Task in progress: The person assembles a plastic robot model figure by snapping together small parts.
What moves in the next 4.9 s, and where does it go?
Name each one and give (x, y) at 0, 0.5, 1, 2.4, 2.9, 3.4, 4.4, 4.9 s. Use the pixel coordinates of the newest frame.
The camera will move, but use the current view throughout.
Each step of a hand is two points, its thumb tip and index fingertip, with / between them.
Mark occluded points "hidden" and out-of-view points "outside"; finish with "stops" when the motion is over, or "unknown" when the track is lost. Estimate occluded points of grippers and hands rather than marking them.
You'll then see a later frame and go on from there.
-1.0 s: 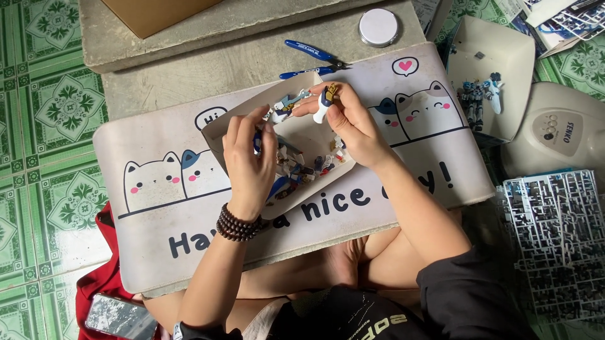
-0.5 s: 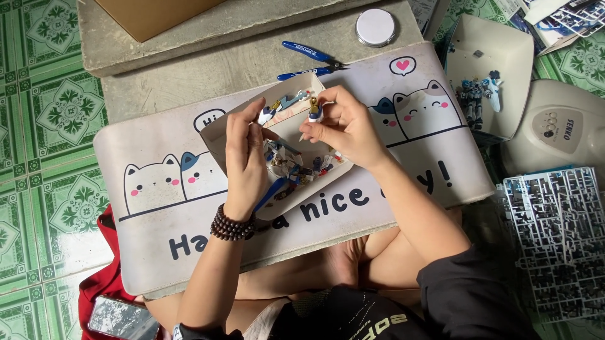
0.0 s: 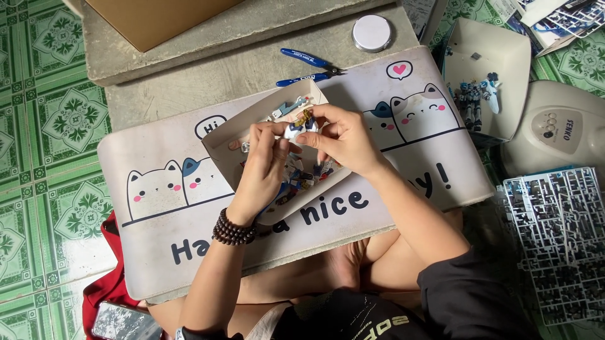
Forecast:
white, blue and gold robot part: (292, 130) (289, 125) (297, 132) (282, 125) (257, 157) hidden hidden hidden
left hand: (287, 141)/(298, 140) (290, 136)/(291, 126) (293, 144)/(288, 124) (287, 136)/(279, 118) (270, 141)/(277, 122) (257, 154)/(276, 137) (259, 154)/(278, 139) (250, 154)/(256, 120)

